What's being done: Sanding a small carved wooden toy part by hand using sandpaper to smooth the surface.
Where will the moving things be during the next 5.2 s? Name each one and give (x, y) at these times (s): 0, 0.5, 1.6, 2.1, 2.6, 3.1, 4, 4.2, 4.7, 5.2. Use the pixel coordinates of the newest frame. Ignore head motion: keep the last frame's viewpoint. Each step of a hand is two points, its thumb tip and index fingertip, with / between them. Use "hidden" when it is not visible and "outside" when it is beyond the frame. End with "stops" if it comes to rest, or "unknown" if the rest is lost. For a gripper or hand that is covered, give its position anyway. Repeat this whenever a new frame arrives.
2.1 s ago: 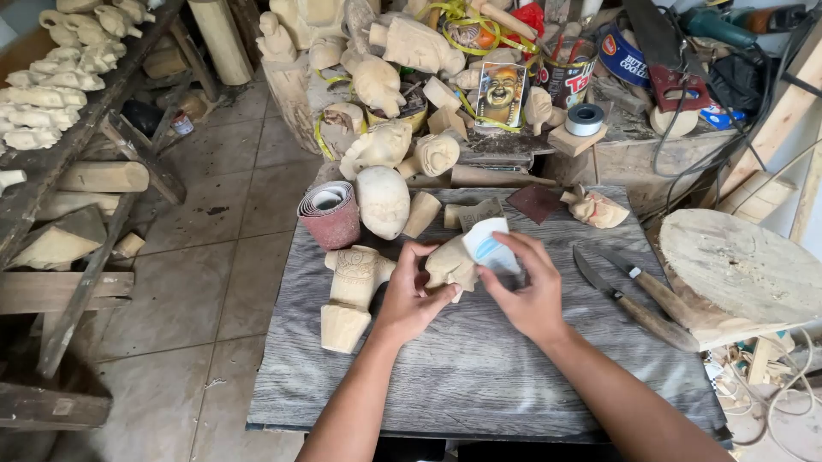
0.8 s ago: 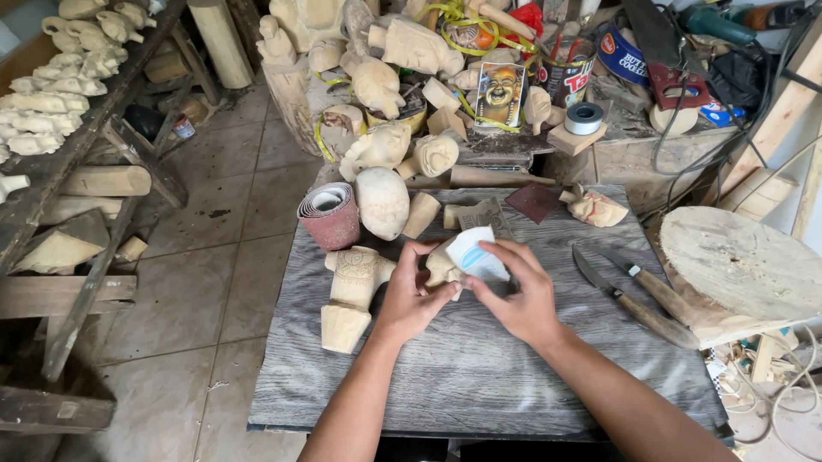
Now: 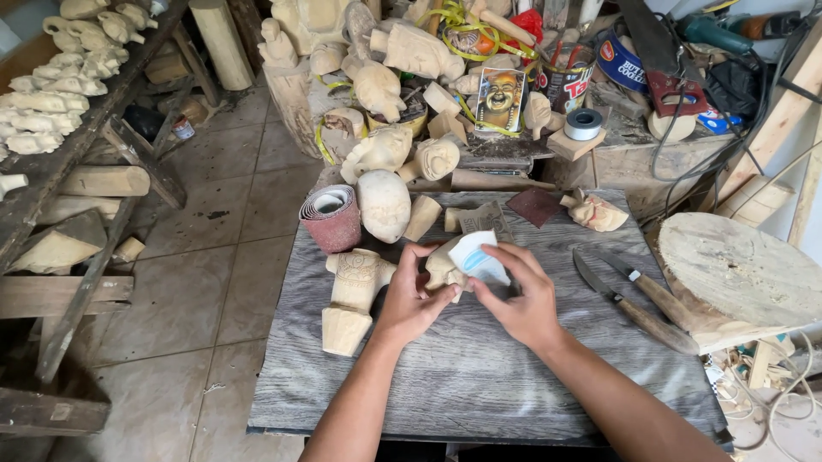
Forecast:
white-backed sandpaper piece with blue logo: (478, 258) (493, 247) (472, 264) (470, 267) (485, 252) (502, 242) (495, 245) (478, 260) (482, 256) (489, 250)
right hand: (473, 279)/(485, 246) (485, 268)/(499, 237) (466, 289)/(479, 252) (467, 292)/(478, 254) (477, 276)/(492, 243) (491, 264)/(509, 234) (486, 269)/(504, 235) (471, 284)/(486, 247) (474, 280)/(491, 244) (481, 275)/(499, 239)

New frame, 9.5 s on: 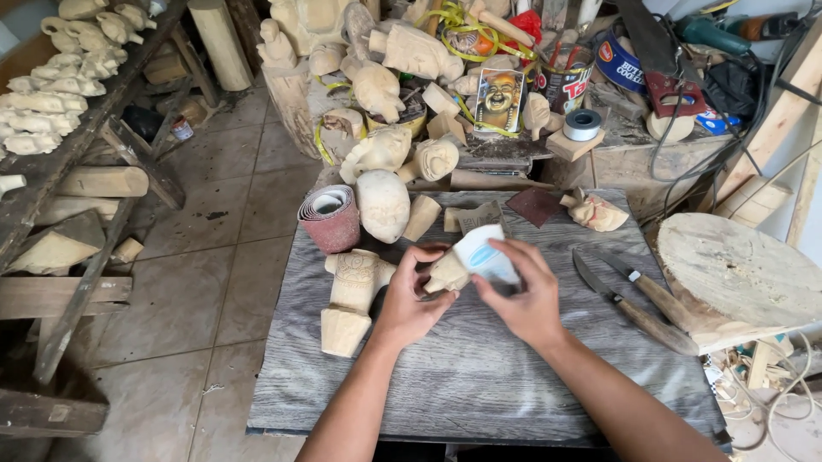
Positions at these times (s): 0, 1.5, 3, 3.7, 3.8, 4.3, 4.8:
white-backed sandpaper piece with blue logo: (484, 253) (492, 249) (508, 238) (509, 242) (509, 245) (484, 269) (482, 274)
left hand: (455, 299)/(439, 262) (456, 302)/(442, 265) (453, 300)/(446, 256) (472, 299)/(464, 251) (468, 294)/(461, 246) (460, 289)/(460, 251) (452, 292)/(451, 259)
right hand: (476, 278)/(494, 244) (482, 272)/(503, 235) (496, 262)/(512, 225) (495, 267)/(516, 229) (492, 272)/(516, 230) (475, 293)/(492, 251) (475, 299)/(485, 256)

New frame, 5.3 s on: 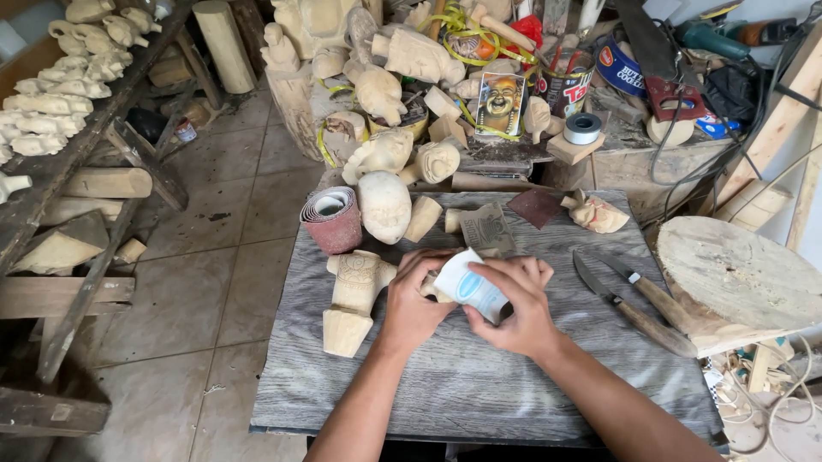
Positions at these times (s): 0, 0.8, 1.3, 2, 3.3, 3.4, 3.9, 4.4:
small carved wooden toy part: (434, 286) (452, 284) (452, 283) (447, 287) (458, 276) stops
white-backed sandpaper piece with blue logo: (470, 284) (484, 265) (484, 263) (478, 270) (496, 250) stops
right hand: (464, 307)/(470, 266) (478, 286)/(487, 249) (479, 284)/(489, 247) (469, 292)/(479, 254) (492, 273)/(502, 238) stops

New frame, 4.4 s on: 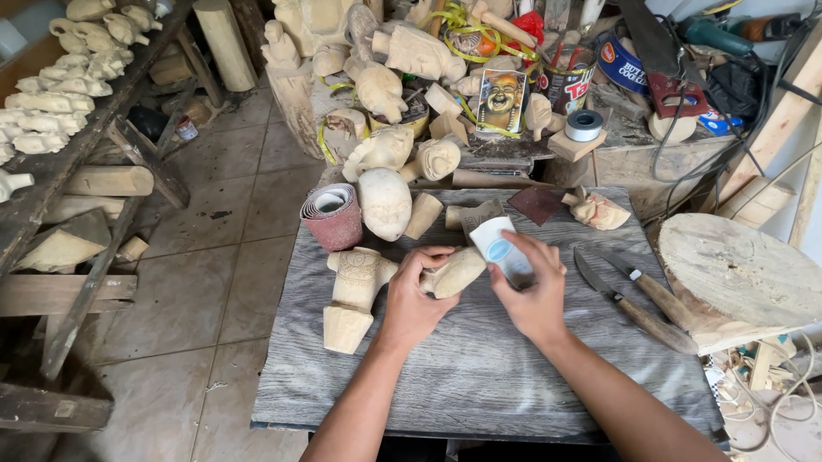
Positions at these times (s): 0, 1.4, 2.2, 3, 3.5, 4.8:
right hand: (493, 269)/(506, 233) (489, 275)/(511, 235) (482, 282)/(502, 245) (499, 269)/(517, 232) (496, 266)/(515, 229) (483, 276)/(500, 240)

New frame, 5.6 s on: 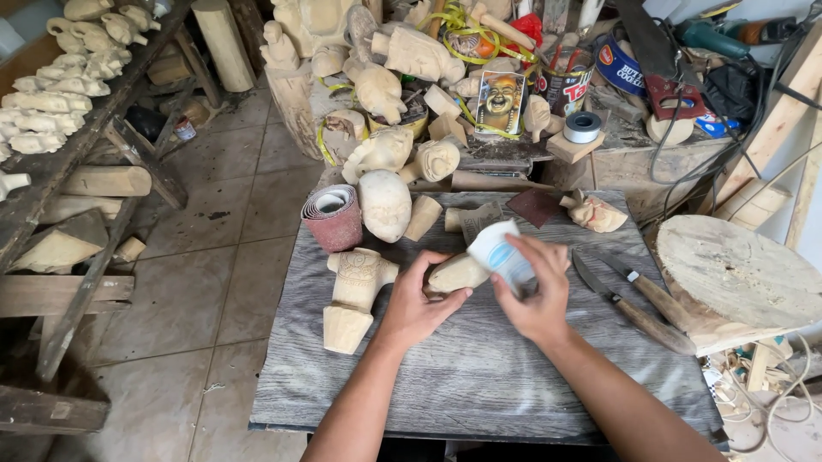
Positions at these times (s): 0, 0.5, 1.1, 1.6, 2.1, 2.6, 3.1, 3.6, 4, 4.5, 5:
small carved wooden toy part: (459, 273) (459, 272) (459, 275) (463, 276) (464, 275) (465, 272) (431, 281) (462, 275) (445, 287) (459, 280) (459, 278)
white-backed sandpaper piece with blue logo: (500, 253) (505, 250) (502, 255) (508, 245) (512, 242) (528, 239) (464, 285) (507, 249) (470, 273) (492, 253) (494, 250)
left hand: (466, 295)/(452, 266) (465, 293)/(451, 262) (465, 291)/(450, 265) (466, 293)/(448, 271) (464, 290)/(447, 270) (465, 287)/(453, 266) (459, 289)/(446, 272) (460, 295)/(448, 270) (458, 294)/(438, 280) (459, 293)/(449, 277) (458, 294)/(451, 277)
right hand: (495, 272)/(507, 237) (498, 269)/(512, 235) (496, 273)/(510, 238) (501, 263)/(517, 228) (506, 260)/(519, 228) (511, 257)/(546, 223) (459, 306)/(468, 267) (502, 267)/(513, 234) (465, 296)/(474, 256) (489, 275)/(499, 239) (488, 270)/(500, 240)

